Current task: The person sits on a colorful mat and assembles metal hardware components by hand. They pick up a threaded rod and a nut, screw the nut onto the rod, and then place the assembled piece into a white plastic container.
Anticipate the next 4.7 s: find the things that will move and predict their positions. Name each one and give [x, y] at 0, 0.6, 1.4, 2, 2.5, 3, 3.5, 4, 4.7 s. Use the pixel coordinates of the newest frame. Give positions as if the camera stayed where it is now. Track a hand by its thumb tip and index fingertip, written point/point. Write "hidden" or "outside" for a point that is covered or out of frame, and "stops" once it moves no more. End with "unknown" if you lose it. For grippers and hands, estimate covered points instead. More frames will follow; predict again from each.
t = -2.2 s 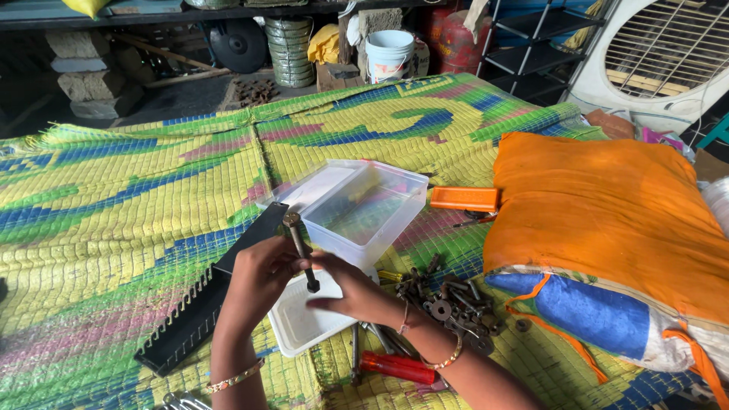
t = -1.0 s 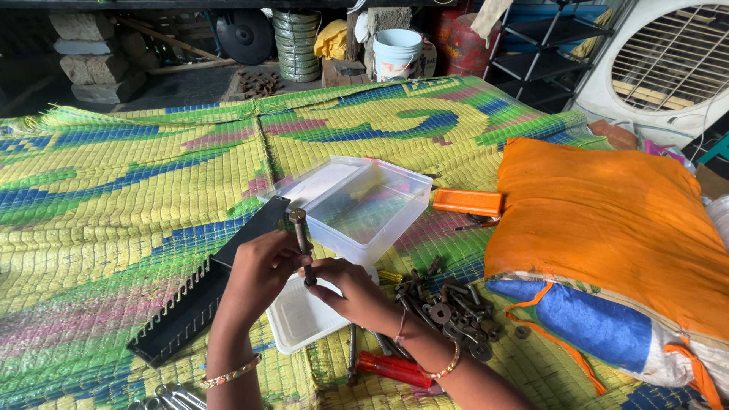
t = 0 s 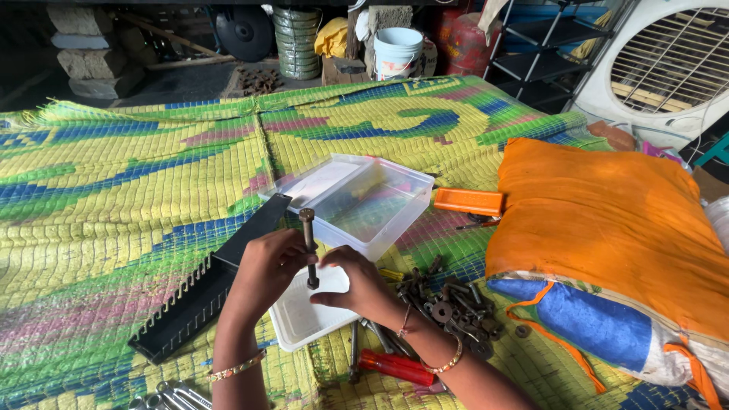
long rusty bolt: [310, 247] [295, 232] [293, 243] [291, 246] [244, 286] [255, 295] [339, 284] [377, 396] [346, 407]
small dark nut: [313, 282] [307, 268] [307, 282] [319, 311] stops
left hand: [314, 258]/[310, 247] [298, 241]/[291, 237] [294, 252]/[290, 239] [292, 257]/[289, 243] [251, 281]/[245, 280] [262, 291]/[256, 295] [338, 274]/[334, 277] [329, 291]/[336, 277] [290, 281]/[297, 271]
right hand: [315, 299]/[323, 269] [315, 311]/[308, 262] [351, 282]/[334, 278] [356, 275]/[339, 270] [349, 276]/[346, 271] [354, 273]/[356, 270] [340, 288]/[343, 289] [385, 395]/[389, 390] [369, 378]/[377, 381]

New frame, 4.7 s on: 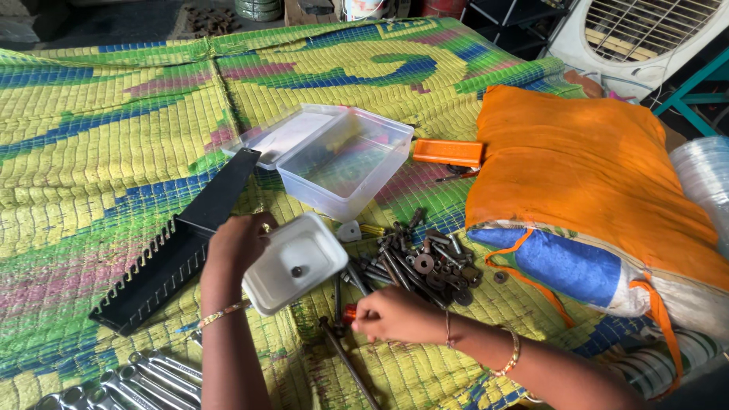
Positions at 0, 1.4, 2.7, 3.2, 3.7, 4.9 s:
white plastic container: [293, 263] [289, 244] stops
thick silver hex bolt: [357, 279] [343, 271] [345, 230] [346, 220] [341, 225] [327, 221]
left hand: [269, 239]/[276, 229] [267, 210]/[272, 192] [349, 241]/[337, 221] [330, 230]/[342, 200] [319, 232]/[342, 209] [316, 226]/[315, 206]
right hand: [356, 327]/[364, 330] [348, 283]/[348, 268] [342, 243]/[340, 169] [338, 239]/[340, 174] [353, 231]/[330, 215] [350, 230]/[322, 223]

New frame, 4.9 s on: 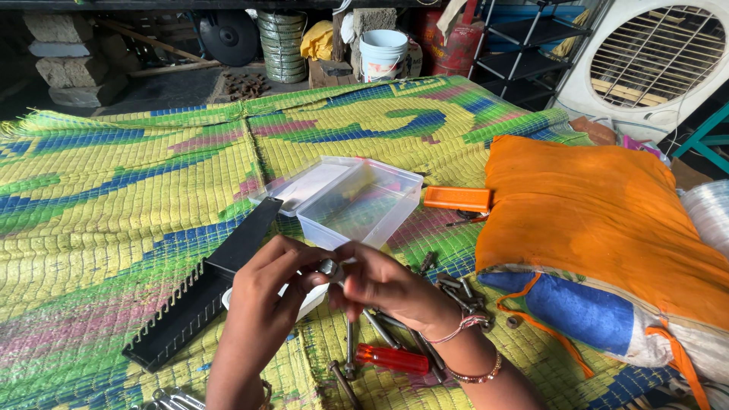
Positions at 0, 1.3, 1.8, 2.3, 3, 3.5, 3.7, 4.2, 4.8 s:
thick silver hex bolt: [333, 270] [349, 279] [347, 277] [344, 277] [341, 276] [339, 275] [341, 277] [333, 277] [339, 279]
right hand: [353, 280]/[329, 271] [348, 311]/[331, 267] [352, 311]/[329, 258] [360, 259]/[324, 259] [366, 293]/[329, 259] [358, 260]/[324, 257] [340, 302]/[329, 254] [346, 291]/[327, 258] [354, 263]/[325, 268]

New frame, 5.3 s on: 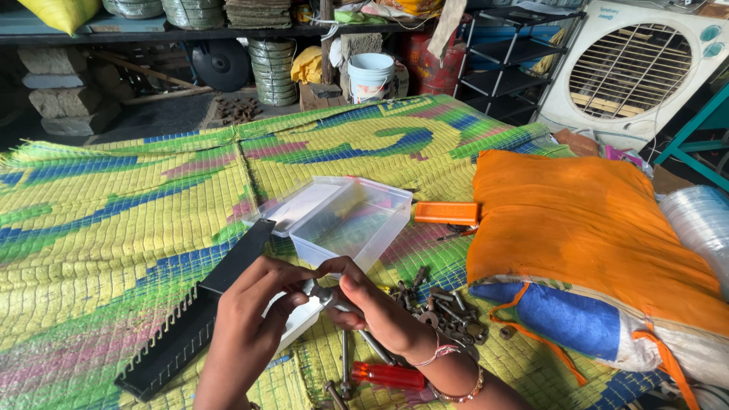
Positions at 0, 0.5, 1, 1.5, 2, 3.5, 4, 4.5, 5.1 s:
silver hex nut: [325, 296] [323, 294] [323, 292] [333, 294] [338, 291] [338, 293] stops
left hand: [298, 298]/[307, 275] [299, 297]/[304, 276] [306, 293]/[309, 270] [307, 295]/[308, 276] [313, 294]/[314, 274] [306, 291]/[311, 271] [301, 292]/[308, 271] [293, 291]/[302, 270] [289, 292]/[299, 271]
right hand: [346, 278]/[314, 277] [338, 286]/[315, 275] [332, 287]/[310, 273] [326, 320]/[313, 261] [352, 280]/[324, 266] [333, 313]/[315, 262] [333, 302]/[317, 252] [334, 303]/[318, 250] [327, 322]/[315, 248]

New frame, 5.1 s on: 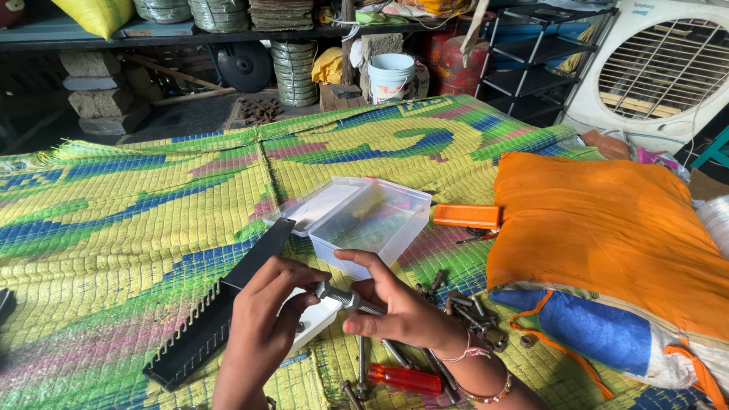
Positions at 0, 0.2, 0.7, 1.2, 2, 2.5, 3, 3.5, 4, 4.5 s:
thick silver hex bolt: [350, 300] [341, 297] [350, 298] [343, 297] [357, 293] [345, 287] [351, 284] [344, 283] stops
silver hex nut: [352, 301] [352, 300] [354, 298] [348, 299] [364, 296] [353, 288] [364, 286] [359, 285] stops
left hand: [309, 298]/[320, 277] [311, 295]/[320, 277] [306, 298]/[315, 280] [305, 295]/[312, 276] [322, 302]/[325, 276] [306, 294]/[316, 271] [314, 290]/[326, 270] [312, 291]/[321, 267] [309, 292]/[314, 269] [312, 286]/[318, 262]
right hand: [347, 330]/[336, 255] [365, 290]/[338, 256] [354, 320]/[339, 252] [351, 327]/[343, 257] [378, 275]/[353, 241] [370, 274]/[350, 248] [374, 274]/[356, 249] [366, 276]/[352, 245] [363, 278]/[350, 247] [361, 273]/[349, 244]

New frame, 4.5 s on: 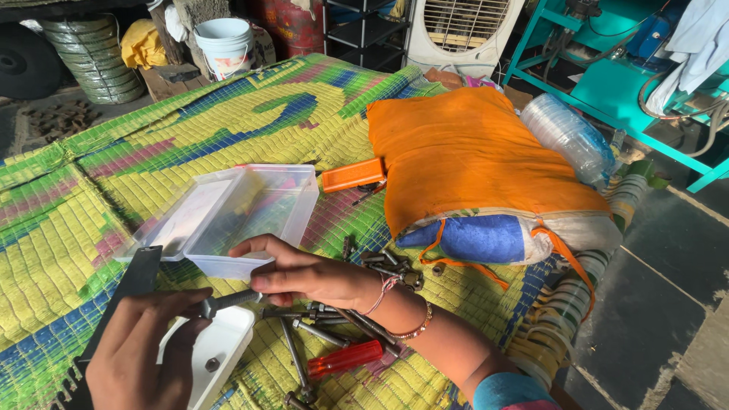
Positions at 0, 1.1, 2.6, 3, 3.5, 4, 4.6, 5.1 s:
thick silver hex bolt: [237, 300] [236, 304] [230, 311] [229, 315] [225, 316] [237, 310] stops
left hand: [202, 324]/[198, 295] [188, 333]/[188, 306] [182, 337]/[188, 315] [185, 341]/[184, 321] [178, 344]/[180, 325] [184, 344]/[181, 324] [187, 340]/[185, 318] [186, 339]/[186, 314]
right hand: [257, 286]/[234, 257] [258, 316]/[232, 265] [260, 292]/[237, 249] [272, 296]/[238, 244] [268, 310]/[234, 250] [276, 321]/[238, 237] [267, 289]/[245, 226] [269, 284]/[240, 235]

